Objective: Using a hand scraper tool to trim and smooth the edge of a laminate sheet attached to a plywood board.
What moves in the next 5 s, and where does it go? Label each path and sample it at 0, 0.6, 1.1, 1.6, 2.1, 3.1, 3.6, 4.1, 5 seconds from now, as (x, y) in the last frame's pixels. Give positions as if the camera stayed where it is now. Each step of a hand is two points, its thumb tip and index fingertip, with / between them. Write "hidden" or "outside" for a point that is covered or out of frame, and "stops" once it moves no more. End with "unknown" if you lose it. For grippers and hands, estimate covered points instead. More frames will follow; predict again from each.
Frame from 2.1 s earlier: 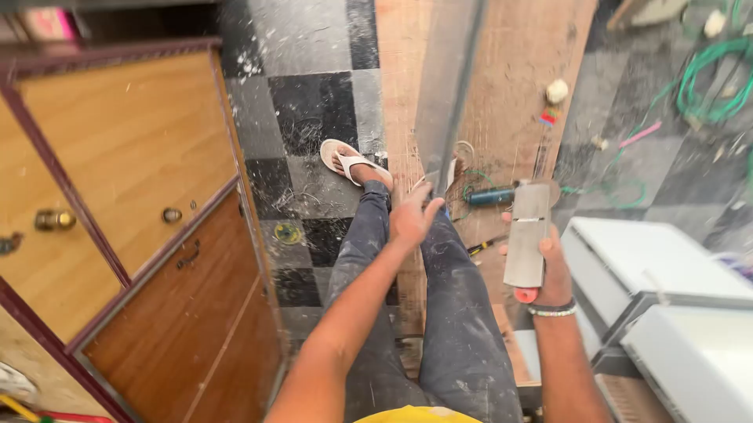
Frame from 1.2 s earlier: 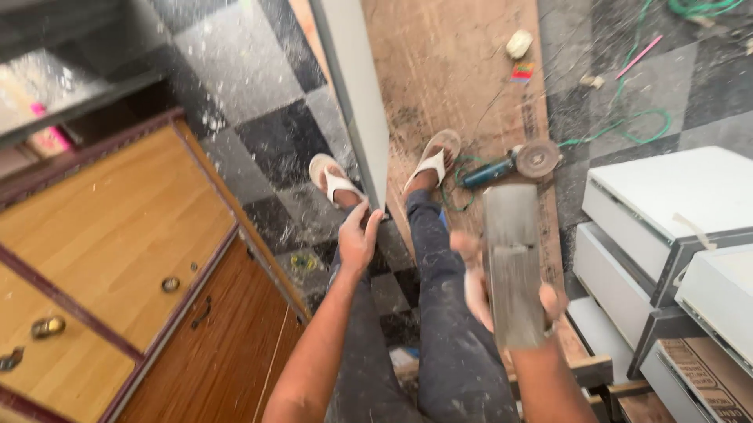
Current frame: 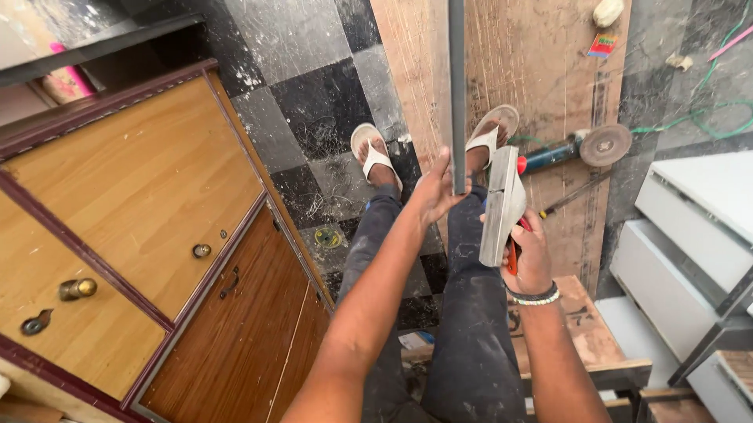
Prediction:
red and black hand plane: (504, 209) (476, 192) (465, 208) outside outside outside outside outside outside
grey laminated plywood panel: (454, 88) (460, 81) (456, 83) (460, 80) outside outside stops
left hand: (444, 150)/(465, 164) (447, 134)/(483, 147) (442, 136)/(471, 149) (445, 143)/(470, 152) (451, 85)/(439, 64) outside outside unknown
right hand: (518, 222)/(506, 206) (460, 220)/(472, 204) (451, 230)/(461, 217) outside outside outside outside outside outside

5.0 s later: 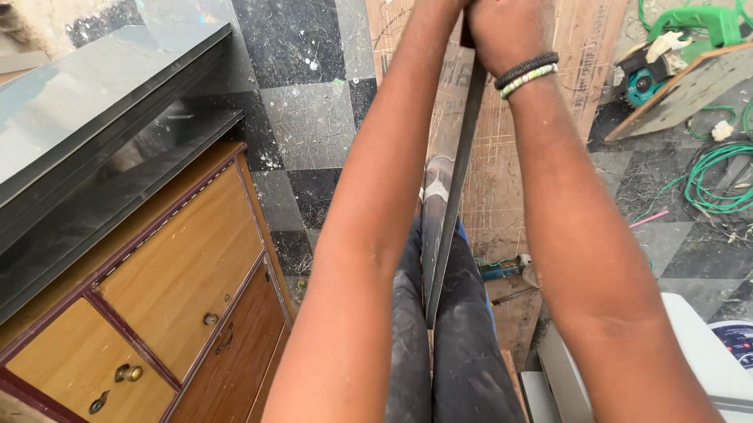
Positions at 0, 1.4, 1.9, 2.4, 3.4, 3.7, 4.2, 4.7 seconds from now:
red and black hand plane: (468, 24) (469, 191) (486, 84) (484, 79) outside (443, 243) (486, 20) (458, 141)
right hand: (477, 4)/(478, 8) (448, 215)/(464, 188) (461, 122)/(482, 83) (458, 127)/(486, 89) outside (427, 261)/(441, 231) (453, 55)/(483, 6) (436, 172)/(456, 135)

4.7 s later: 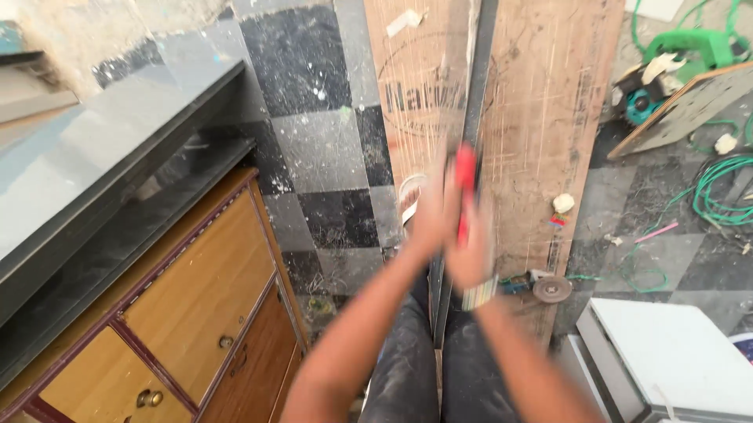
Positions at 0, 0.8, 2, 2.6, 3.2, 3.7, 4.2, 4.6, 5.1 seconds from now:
red and black hand plane: (465, 192) (492, 6) (492, 50) (466, 156) (449, 227) (473, 98) (465, 156) (442, 238) outside
left hand: (458, 177)/(447, 140) (491, 0)/(481, 3) unknown
right hand: (444, 219)/(462, 184) (487, 4)/(485, 10) (471, 93)/(485, 49) (448, 192)/(462, 159) (437, 252)/(451, 218) (453, 144)/(470, 106) (444, 189)/(469, 152) (433, 261)/(438, 236) (471, 36)/(485, 4)

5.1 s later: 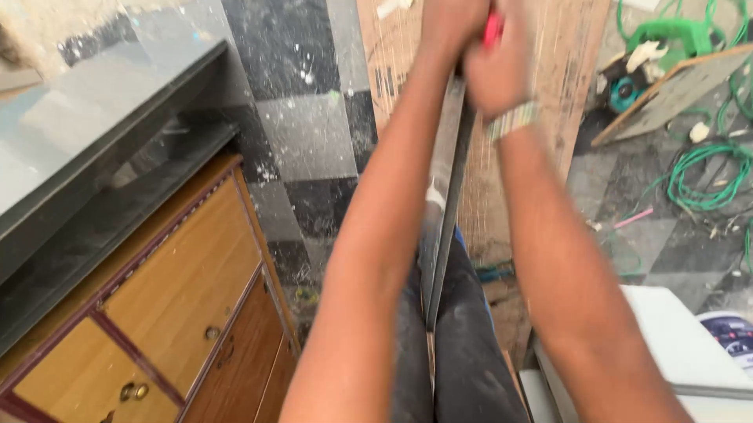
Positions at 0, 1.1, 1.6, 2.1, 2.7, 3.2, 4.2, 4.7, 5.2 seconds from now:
red and black hand plane: (492, 18) (473, 68) (444, 206) (483, 9) (461, 113) (451, 110) (471, 29) (436, 229) outside
right hand: (474, 51)/(489, 21) (450, 129)/(462, 101) (433, 228)/(436, 203) (465, 44)/(480, 7) (434, 146)/(450, 110) (434, 151)/(444, 122) (447, 72)/(454, 42) (424, 249)/(428, 219) (460, 13)/outside

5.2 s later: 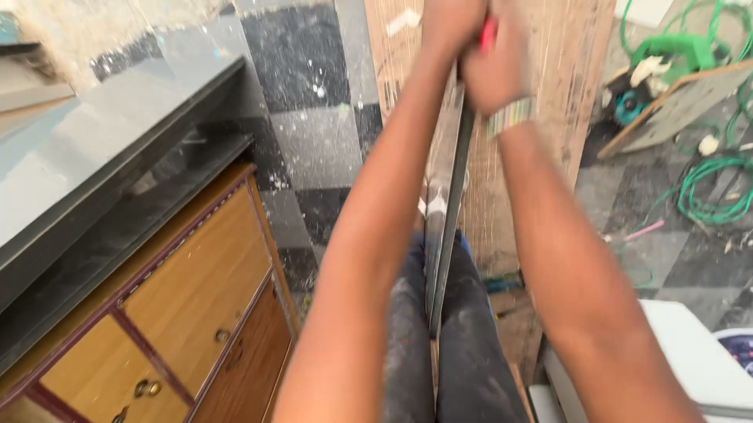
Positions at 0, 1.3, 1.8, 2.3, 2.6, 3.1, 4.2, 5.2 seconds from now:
red and black hand plane: (489, 21) (439, 280) (489, 5) (439, 249) (444, 249) outside (484, 56) (481, 6)
right hand: (471, 53)/(479, 34) (429, 297)/(438, 268) (467, 29)/outside (434, 268)/(439, 240) (436, 271)/(438, 249) (450, 19)/outside (453, 88)/(461, 66) (457, 36)/(469, 2)

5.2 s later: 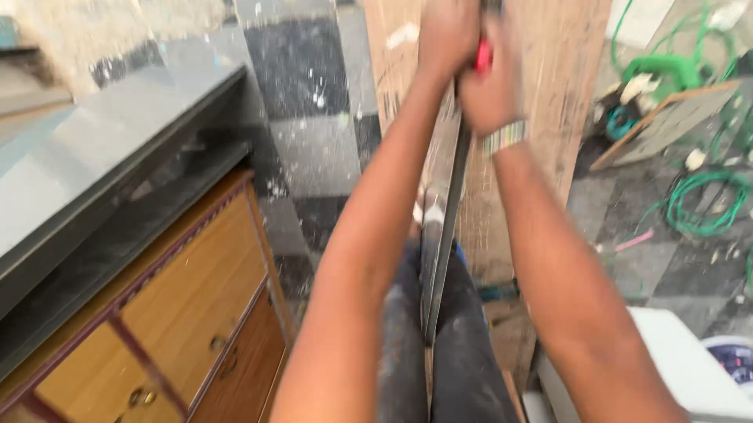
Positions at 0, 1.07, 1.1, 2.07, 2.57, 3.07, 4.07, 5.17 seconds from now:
red and black hand plane: (486, 33) (493, 61) (481, 89) (488, 12) (445, 240) outside outside outside
right hand: (463, 62)/(476, 31) (470, 100)/(477, 77) (461, 139)/(463, 123) (463, 53)/(474, 18) (429, 261)/(432, 235) (473, 2)/outside outside (468, 2)/outside

